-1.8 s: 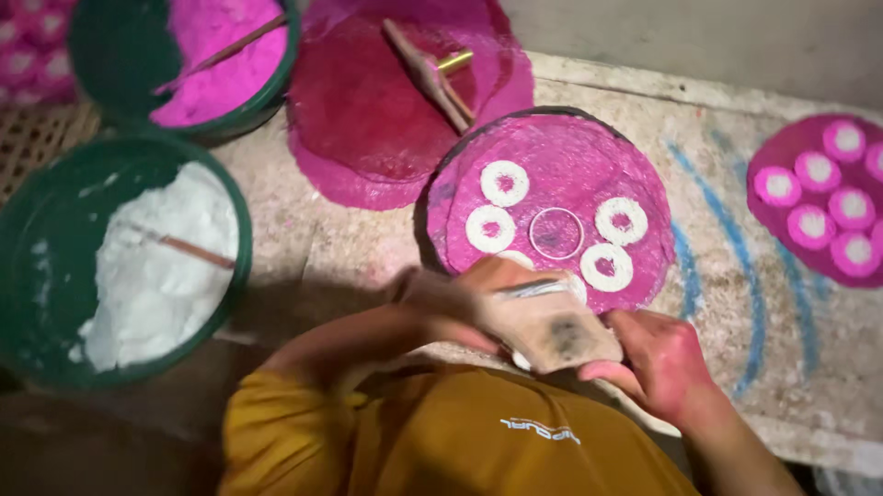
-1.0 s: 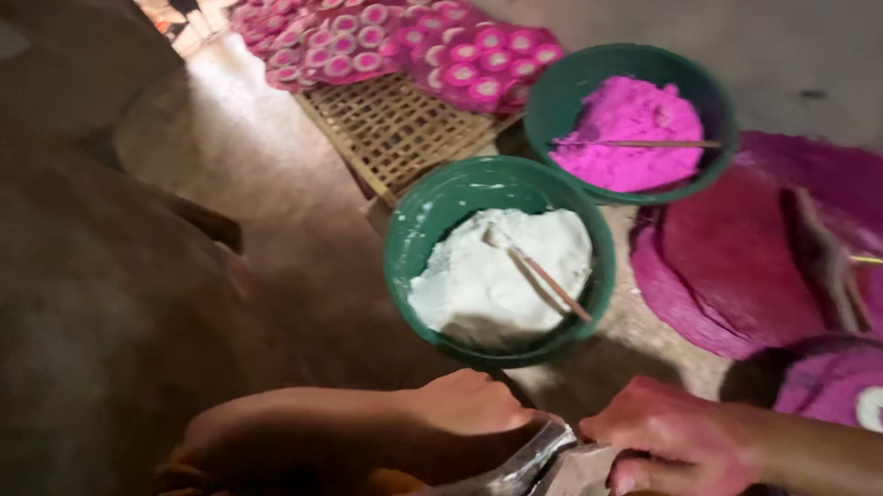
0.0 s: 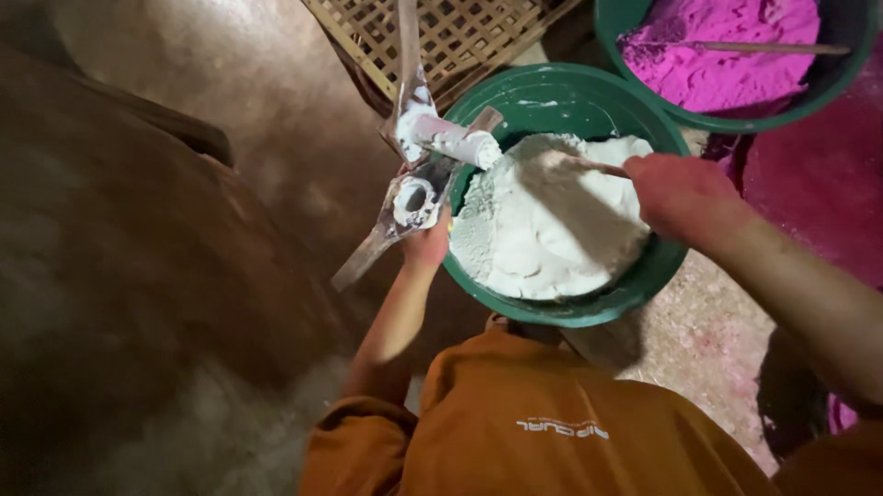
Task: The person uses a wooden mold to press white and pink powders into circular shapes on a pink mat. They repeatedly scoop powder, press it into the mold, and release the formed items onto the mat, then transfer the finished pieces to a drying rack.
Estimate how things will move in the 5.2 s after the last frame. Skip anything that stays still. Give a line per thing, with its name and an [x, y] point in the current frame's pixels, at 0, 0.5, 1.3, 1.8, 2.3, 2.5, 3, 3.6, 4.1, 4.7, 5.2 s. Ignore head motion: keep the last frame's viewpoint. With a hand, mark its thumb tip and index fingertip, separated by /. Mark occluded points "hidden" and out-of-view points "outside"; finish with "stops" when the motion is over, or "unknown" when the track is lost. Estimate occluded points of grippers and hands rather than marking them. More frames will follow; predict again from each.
wooden press with brass nozzle, white-stained: [421, 172] [424, 176] [535, 219] [536, 212] [541, 201] [488, 161] [527, 146] [529, 116] outside outside outside
wooden-handled spatula, white-coated: [607, 168] [503, 186] [576, 240] [571, 232] [565, 225] [597, 210] [603, 229] [560, 251] [538, 229] stops
left hand: [445, 207]/[431, 186] [454, 200]/[449, 191] [561, 234]/[564, 198] [550, 223]/[551, 174] [546, 221]/[559, 154] [519, 181]/[500, 154] [565, 165]/[537, 88] [528, 184]/[531, 166] outside outside outside
right hand: [639, 197]/[621, 182] [524, 202]/[524, 202] [607, 254]/[594, 234] [622, 253]/[595, 212] [612, 250]/[598, 217] [671, 271]/[648, 210] [622, 262]/[609, 225] [604, 281]/[596, 234] outside outside outside

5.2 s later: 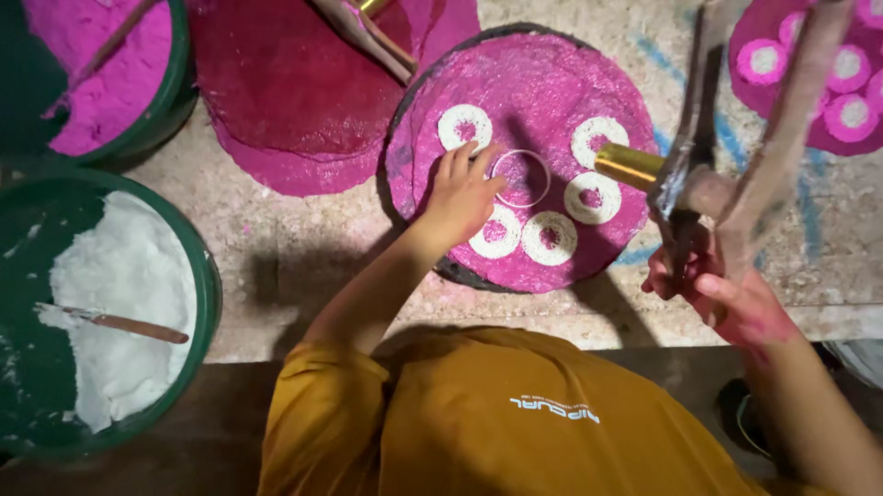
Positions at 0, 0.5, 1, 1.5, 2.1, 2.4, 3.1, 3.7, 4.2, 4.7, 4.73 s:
wooden press with brass nozzle, white-stained: [711, 186] [553, 187] [509, 166] [497, 146] [653, 139] [714, 161] [731, 167] [565, 107] [575, 109] [547, 116] [550, 118]
thin pale guide ring: [520, 178] [489, 172] [489, 172] [489, 172] [496, 175] [510, 175] [544, 128] [539, 137] stops
left hand: [495, 205]/[508, 182] [419, 96]/[466, 93] [396, 99]/[414, 109] [390, 75]/[406, 88] [520, 172]/[505, 125] [519, 212]/[510, 132] [561, 146]/[540, 75] [433, 27]/[473, 50] [457, 37]/[481, 62] [437, 34]/[463, 63] [443, 38]/[469, 66]
right hand: [702, 282]/[664, 245] [613, 196]/[597, 249] [547, 173]/[567, 220] [537, 163]/[556, 183] [709, 166]/[682, 210] [785, 204]/[704, 219] [789, 216]/[706, 220] [614, 114]/[628, 170] [611, 114]/[628, 141] [589, 124]/[598, 149] [593, 124]/[604, 151]

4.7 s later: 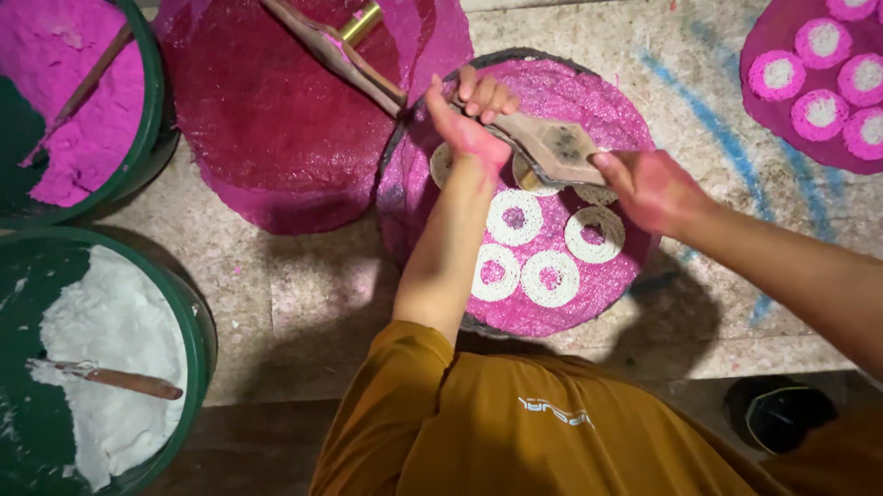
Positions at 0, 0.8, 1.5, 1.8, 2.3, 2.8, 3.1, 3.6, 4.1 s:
wooden press with brass nozzle, white-stained: [552, 152] [775, 164] [664, 275] outside outside outside outside outside outside
wooden-handled spatula, white-coated: [110, 378] [110, 378] [110, 378] [110, 378] [110, 378] [116, 376] [119, 375] [98, 338] [75, 421]
thin pale guide ring: [541, 171] [545, 170] [505, 120] stops
left hand: [438, 77]/[466, 103] [552, 204]/[545, 119] [596, 306]/[622, 191] [543, 477]/[573, 424] outside outside outside outside outside
right hand: [597, 157]/[609, 180] [818, 210]/[752, 229] [714, 348]/[720, 312] outside/[613, 438] outside outside [67, 417]/[84, 387] [86, 375]/[76, 365] [26, 493]/[15, 476]

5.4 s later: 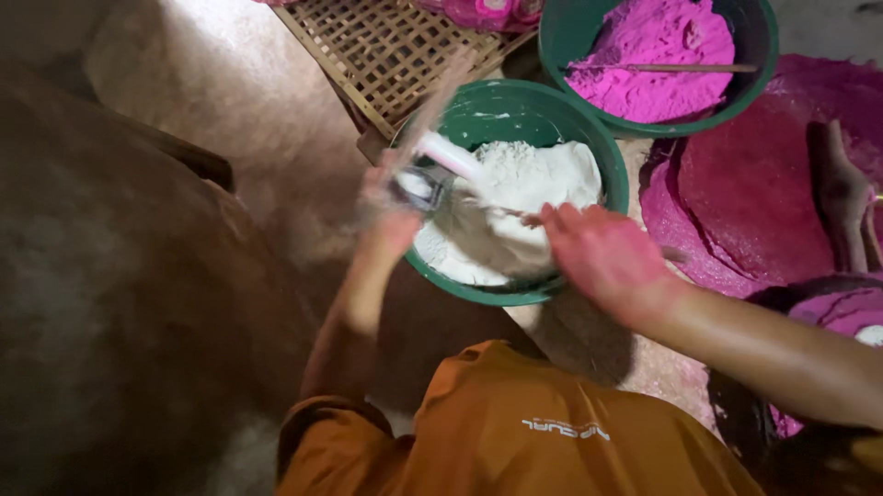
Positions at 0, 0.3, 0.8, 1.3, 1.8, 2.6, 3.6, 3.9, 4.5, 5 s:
wooden press with brass nozzle, white-stained: [417, 172] [473, 179] [771, 419] outside outside outside outside outside outside outside
thin pale guide ring: outside outside outside outside outside [855, 388] [835, 394] stops
round tray with pink mats: [828, 351] [828, 351] [828, 351] [828, 351] outside [755, 417] stops
left hand: [422, 196]/[400, 158] [465, 235]/[474, 221] [718, 337]/[735, 353] outside [842, 304]/[843, 297] [789, 418]/[835, 341] [852, 256]/[873, 289] [837, 274]/[848, 300] [835, 254]/[836, 279] [872, 361]/[881, 325]
right hand: [563, 242]/[546, 212] [558, 192]/[554, 136] outside outside outside outside outside outside outside/[875, 465] outside

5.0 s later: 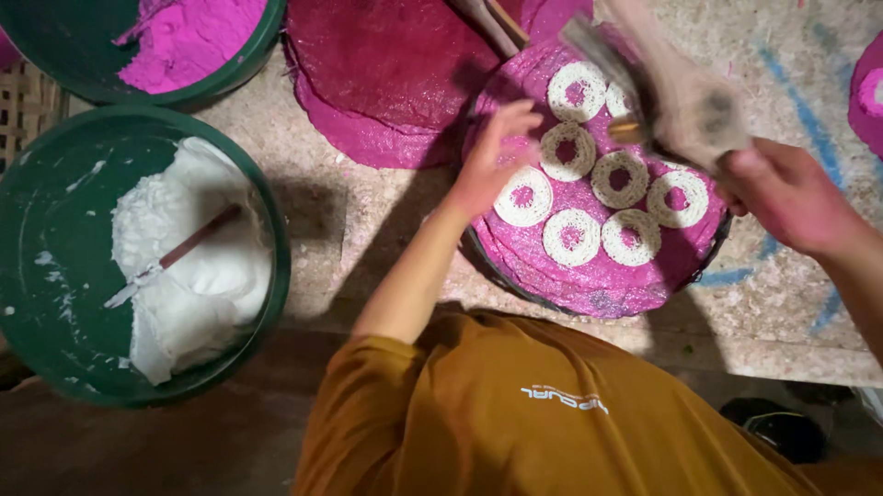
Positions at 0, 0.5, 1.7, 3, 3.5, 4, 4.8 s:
wooden press with brass nozzle, white-stained: [683, 110] [597, 56] [385, 76] stops
wooden press with brass nozzle, pink-stained: [490, 21] [490, 21] [368, 450] [36, 224] [10, 238] outside outside
wooden-handled spatula, pink-coated: [145, 21] [145, 21] [145, 21] outside outside outside [287, 10]
thin pale guide ring: [521, 196] [474, 192] [408, 255] stops
left hand: [524, 145]/[522, 98] [495, 241]/[452, 158] [476, 403]/[484, 406] [122, 255]/[132, 243] [113, 265]/[111, 255] [107, 268]/[104, 253] [60, 221]/[12, 215]
right hand: [738, 154]/[723, 181] [621, 125]/[617, 135] [471, 412]/[448, 338] outside outside [203, 7]/[195, 2] [224, 29]/[211, 33]

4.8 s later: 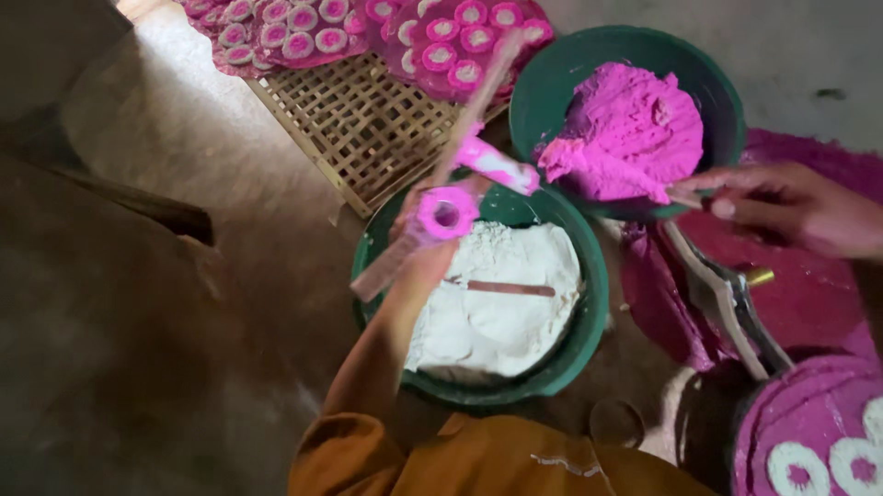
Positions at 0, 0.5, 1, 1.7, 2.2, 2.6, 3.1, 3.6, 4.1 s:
wooden press with brass nozzle, pink-stained: [448, 190] [531, 256] [493, 203] [497, 221] [434, 207] [524, 240] [726, 466] outside outside
wooden-handled spatula, pink-coated: [662, 192] [633, 275] [549, 277] [589, 259] [591, 238] [613, 123] stops
left hand: [468, 215]/[448, 190] [545, 284]/[544, 248] [498, 222]/[481, 185] [496, 225]/[486, 189] [438, 244]/[440, 225] [502, 304]/[515, 285] [688, 448]/[694, 432] outside outside
right hand: [708, 212]/[677, 199] [619, 308]/[582, 275] [576, 328]/[564, 282] [617, 296]/[601, 273] [639, 285]/[621, 262] [654, 163]/[637, 108] outside outside outside

